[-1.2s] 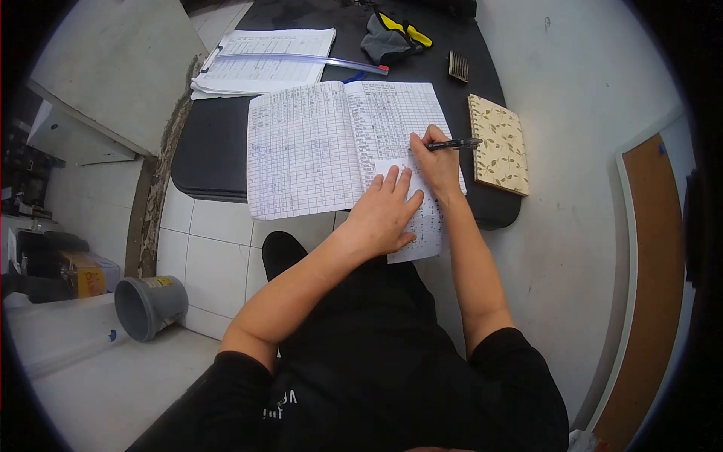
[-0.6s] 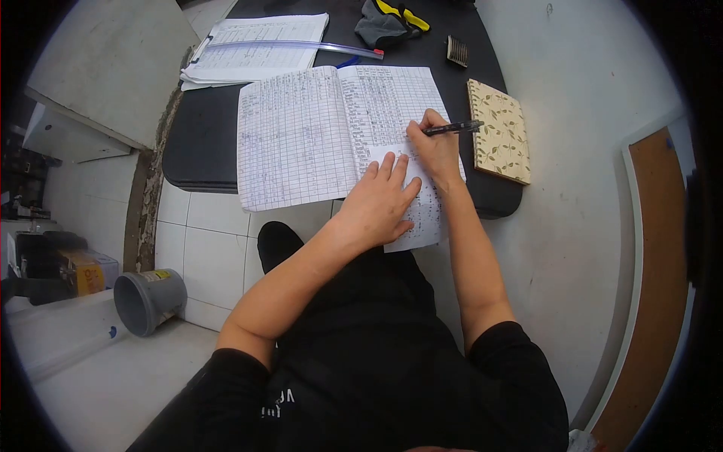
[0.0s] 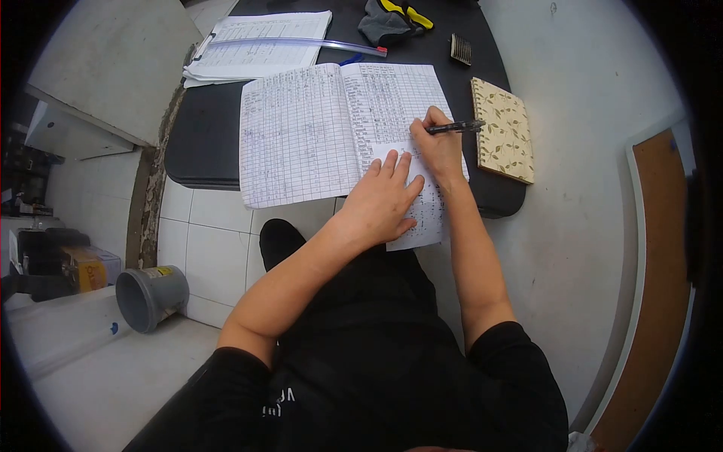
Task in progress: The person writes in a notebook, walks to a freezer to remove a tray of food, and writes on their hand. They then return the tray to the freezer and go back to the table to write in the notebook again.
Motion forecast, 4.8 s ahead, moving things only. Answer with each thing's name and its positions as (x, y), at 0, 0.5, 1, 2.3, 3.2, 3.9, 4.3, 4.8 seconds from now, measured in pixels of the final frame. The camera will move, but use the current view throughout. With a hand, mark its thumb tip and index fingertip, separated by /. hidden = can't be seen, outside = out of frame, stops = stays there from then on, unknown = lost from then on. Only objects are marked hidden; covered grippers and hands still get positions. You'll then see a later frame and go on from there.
black pen: (452, 127) (480, 138) (482, 151) (466, 125) (506, 86) (501, 138) (450, 99) (257, 138)
small handwritten paper slip: (413, 195) (415, 194) (418, 194) (410, 190) (425, 161) (421, 142) stops
right hand: (414, 118)/(429, 130) (438, 116)/(447, 133) (444, 128)/(453, 146) (427, 105)/(441, 122) (467, 60)/(462, 71) (482, 112)/(477, 99) (433, 73)/(431, 61) (277, 98)/(275, 86)

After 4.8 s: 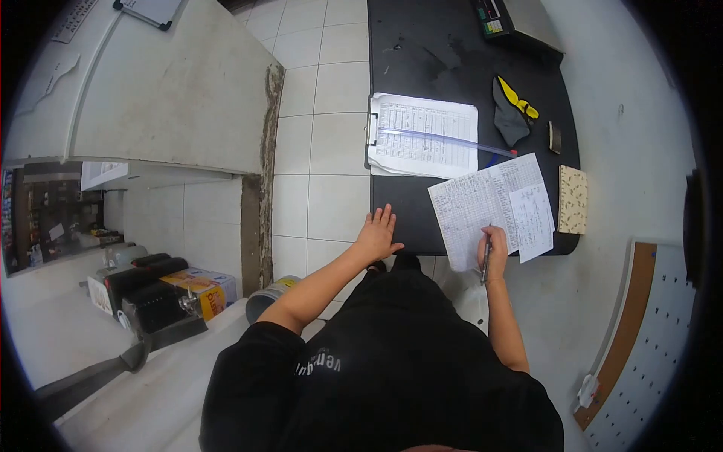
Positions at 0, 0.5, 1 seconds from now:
black pen: (486, 258) (477, 169) (463, 164)
right hand: (490, 232)/(489, 225) (474, 146)/(469, 138) (459, 142)/(452, 135)

